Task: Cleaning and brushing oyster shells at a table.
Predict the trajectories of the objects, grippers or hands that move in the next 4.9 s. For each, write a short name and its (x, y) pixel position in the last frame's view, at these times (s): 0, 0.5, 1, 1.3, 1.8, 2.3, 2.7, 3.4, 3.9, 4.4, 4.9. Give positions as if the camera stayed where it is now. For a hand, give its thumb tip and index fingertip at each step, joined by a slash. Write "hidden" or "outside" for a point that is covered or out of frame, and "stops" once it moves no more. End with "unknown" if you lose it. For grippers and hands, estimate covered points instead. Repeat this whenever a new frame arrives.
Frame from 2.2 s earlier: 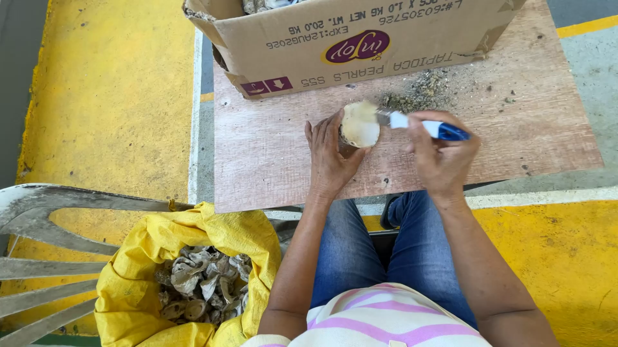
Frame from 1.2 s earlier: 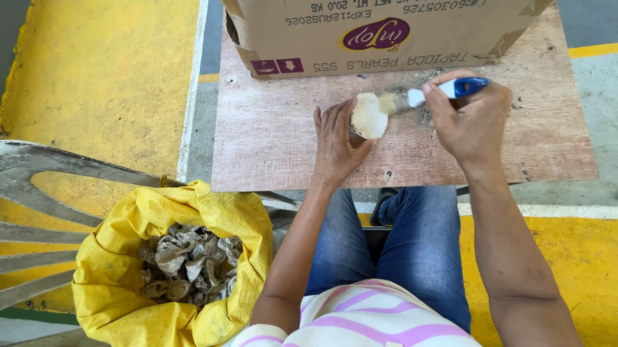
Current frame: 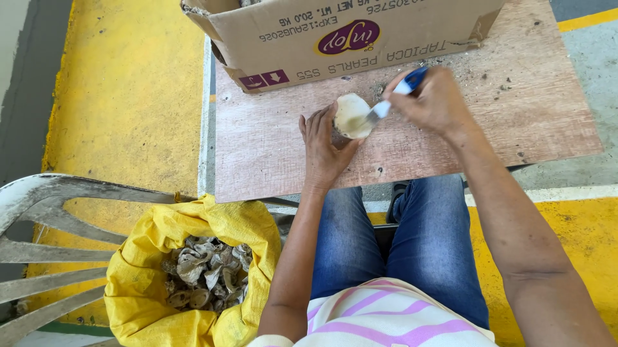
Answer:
paintbrush with blue and white handle: (388, 103) (419, 89) (393, 104) (411, 101) (374, 135) (408, 121) (404, 120) (408, 106) (419, 119) (421, 125) (416, 119)
round smooth white oyster shell: (352, 117) (351, 117) (354, 126) (348, 129) (335, 134) (331, 130) (331, 131) (338, 135) (339, 104) hidden hidden
left hand: (364, 142)/(334, 103) (340, 116)/(344, 114) (339, 126)/(344, 123) (330, 136)/(333, 129) (322, 133)/(328, 134) (318, 134)/(321, 133) (312, 132)/(319, 133) (328, 144)/(330, 141) (322, 119)/(322, 112) outside outside
right hand: (391, 96)/(392, 99) (441, 74)/(436, 79) (406, 94)/(402, 98) (426, 90)/(422, 92) (380, 131)/(375, 130) (411, 118)/(409, 117) (412, 118)/(410, 114) (413, 101)/(410, 102) (430, 113)/(429, 113) (430, 121)/(429, 118) (426, 117)/(425, 113)

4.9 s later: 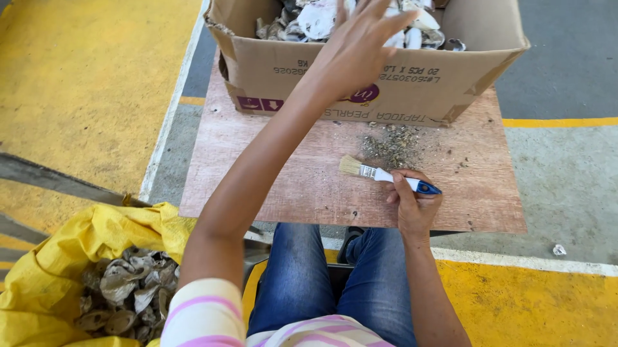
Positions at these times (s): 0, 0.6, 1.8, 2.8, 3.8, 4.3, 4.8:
paintbrush with blue and white handle: (388, 176) (384, 183) (386, 182) (387, 183) (349, 181) (367, 167) (374, 174)
small oyster shell with dark markings: hidden hidden (155, 305) (209, 212) (325, 160) (321, 169) (319, 173)
left hand: (384, 49)/(406, 14) (164, 302)/(144, 300) (161, 307)/(136, 307) (209, 234)/(201, 227) (333, 179)/(306, 149) (325, 186)/(310, 157) (324, 186)/(310, 157)
right hand: (397, 177)/(396, 173) (394, 182)/(393, 179) (398, 180)/(398, 179) (398, 180)/(397, 179) (354, 181)/(353, 175) (373, 165)/(372, 165) (376, 170)/(376, 169)

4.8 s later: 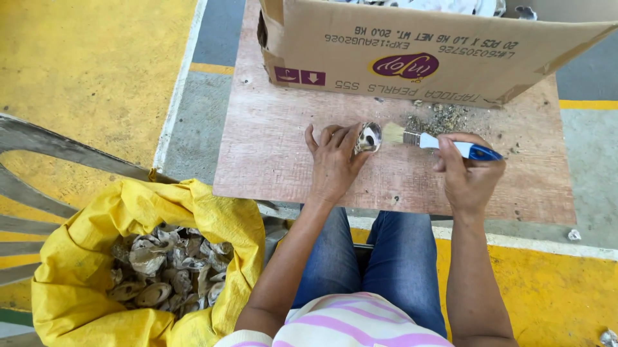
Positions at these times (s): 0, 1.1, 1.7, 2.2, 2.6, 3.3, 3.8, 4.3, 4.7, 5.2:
paintbrush with blue and white handle: (436, 143) (413, 140) (439, 136) (414, 135) (442, 128) (446, 139) (422, 133) (449, 133) (440, 132) (435, 137)
small oyster shell with dark markings: (367, 139) (367, 134) (366, 133) (365, 131) (374, 120) (368, 133) (362, 129) (360, 125) (368, 128) (361, 123)
left hand: (371, 153)/(359, 121) (368, 153)/(358, 120) (366, 150)/(357, 116) (366, 150)/(355, 115) (361, 135)/(359, 116) (358, 135)/(359, 126) (353, 135)/(352, 125) (352, 141)/(352, 119) (362, 130)/(364, 125) (354, 129)/(355, 127)
right hand: (440, 139)/(439, 137) (427, 131)/(423, 134) (443, 133)/(440, 133) (425, 131)/(422, 132) (452, 125)/(447, 126) (460, 142)/(456, 140) (439, 132)/(433, 133) (459, 130)/(454, 132) (457, 134)/(452, 134) (447, 136)/(442, 135)

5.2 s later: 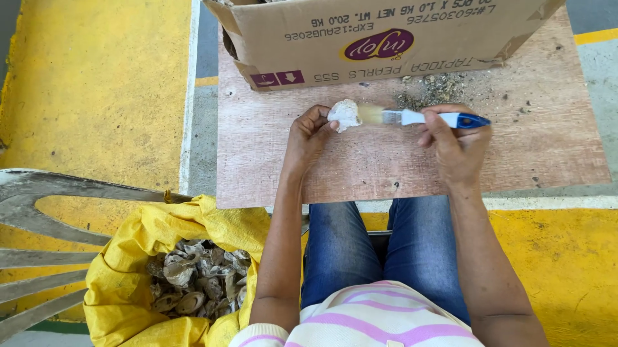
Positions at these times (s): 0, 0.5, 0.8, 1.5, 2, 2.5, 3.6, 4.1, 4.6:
paintbrush with blue and white handle: (419, 118) (407, 115) (389, 123) (398, 119) (381, 125) (412, 117) (429, 128) (425, 129) (430, 128)
small oyster shell with dark markings: (344, 115) (330, 125) (324, 135) (327, 140) (324, 141) (337, 143) outside hidden hidden
left hand: (338, 123)/(338, 120) (325, 136)/(325, 133) (328, 146)/(326, 140) (329, 152)/(328, 145) (328, 153)/(327, 146) (330, 156)/(337, 149) outside outside (200, 241)/(197, 239)
right hand: (430, 114)/(427, 114) (420, 112)/(416, 112) (401, 118)/(398, 118) (407, 119)/(406, 118) (394, 119)/(394, 118) (420, 112)/(419, 116) (443, 126)/(441, 124) (437, 128)/(435, 125) (445, 123)/(439, 122)

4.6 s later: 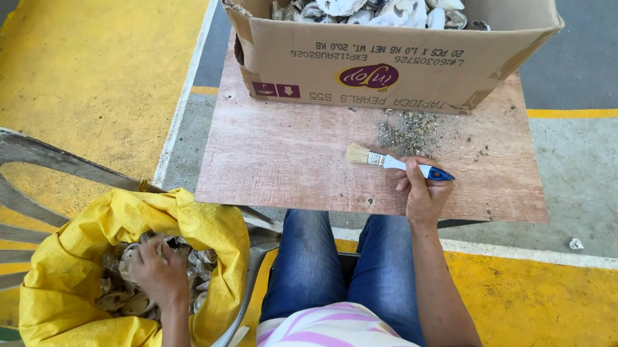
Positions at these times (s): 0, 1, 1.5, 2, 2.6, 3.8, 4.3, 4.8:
paintbrush with blue and white handle: (398, 164) (393, 167) (394, 168) (372, 165) (365, 148) (356, 155) (357, 158) (379, 154)
rough ridged white oyster shell: hidden hidden (170, 270) (314, 165) (314, 162) (326, 155) (319, 140) (314, 150)
left hand: (168, 242)/(165, 240) (208, 286)/(196, 275) (169, 268)/(167, 259) (305, 163)/(305, 157) (307, 164)/(302, 164) (323, 161)/(313, 140) (317, 154)/(306, 126) (311, 152)/(299, 136)
right hand: (411, 162)/(406, 161) (403, 166)/(401, 165) (405, 166)/(403, 166) (384, 162)/(381, 162) (367, 141)/(365, 144) (361, 155)/(361, 153) (359, 156)/(360, 155) (385, 155)/(382, 153)

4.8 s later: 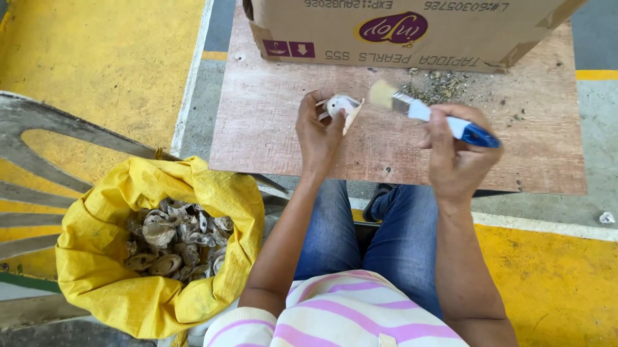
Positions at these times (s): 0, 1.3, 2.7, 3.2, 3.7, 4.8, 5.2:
paintbrush with blue and white handle: (428, 114) (421, 132) (388, 150) (402, 119) (402, 137) (455, 159) (439, 155)
rough ridged white oyster shell: (344, 110) (351, 132) (338, 132) (349, 130) (345, 131) hidden hidden
left hand: (340, 111)/(328, 93) (346, 143)/(348, 142) (347, 163)/(348, 143) (350, 159)/(351, 147) (349, 159)/(351, 145) unknown
right hand: (436, 114)/(432, 113) (431, 127)/(428, 127) (405, 148)/(405, 146) (413, 117)/(414, 116) (413, 143)/(413, 139) (467, 171)/(469, 163) (450, 163)/(450, 157)

